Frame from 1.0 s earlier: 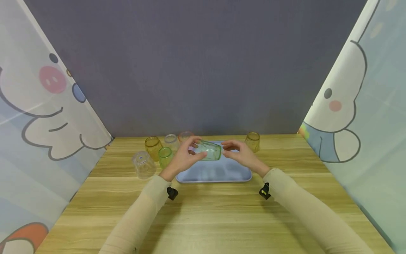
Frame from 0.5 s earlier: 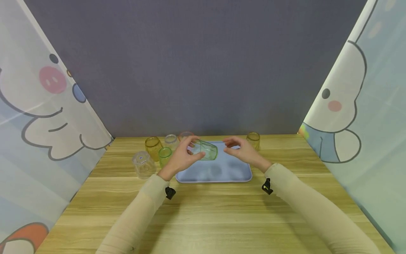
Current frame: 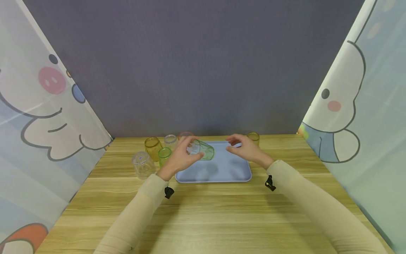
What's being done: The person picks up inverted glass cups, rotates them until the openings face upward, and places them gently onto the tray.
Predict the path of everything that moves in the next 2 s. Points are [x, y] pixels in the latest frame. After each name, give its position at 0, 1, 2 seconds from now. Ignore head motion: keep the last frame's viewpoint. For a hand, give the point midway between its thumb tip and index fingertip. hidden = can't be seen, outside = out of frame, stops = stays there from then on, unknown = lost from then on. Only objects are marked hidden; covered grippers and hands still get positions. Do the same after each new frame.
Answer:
pale green glass cup: [202, 150] [196, 152] [189, 154]
left hand: [201, 146] [196, 148] [193, 149]
right hand: [226, 145] [230, 141] [232, 139]

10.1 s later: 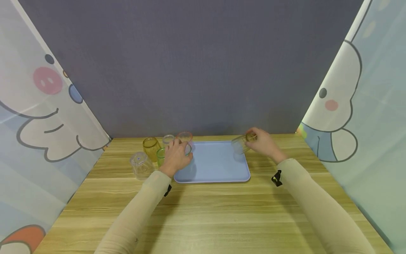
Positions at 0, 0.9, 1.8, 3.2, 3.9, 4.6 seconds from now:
light brown glass cup: [243, 143] [236, 144] [231, 145] [225, 145] [221, 146] [217, 149]
left hand: [189, 150] [193, 148] [198, 147] [202, 145] [204, 144] [205, 146]
right hand: [248, 139] [241, 141] [237, 141] [232, 141] [229, 143] [226, 146]

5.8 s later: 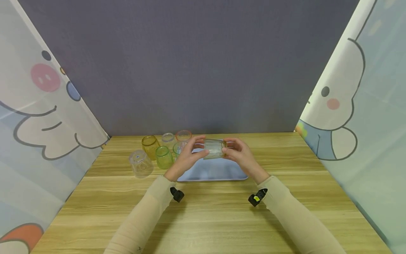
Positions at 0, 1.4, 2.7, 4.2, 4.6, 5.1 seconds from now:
light brown glass cup: [214, 149] [212, 150] [209, 146] [207, 144] [206, 143] [206, 141]
right hand: [224, 146] [228, 158] [233, 180] [235, 184] stops

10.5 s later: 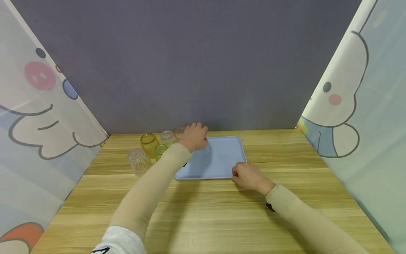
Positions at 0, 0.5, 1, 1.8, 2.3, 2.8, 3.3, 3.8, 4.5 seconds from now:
left hand: [205, 136] [196, 136] [186, 133] [172, 137] [166, 143] [163, 148] [165, 150] [165, 150] [164, 144]

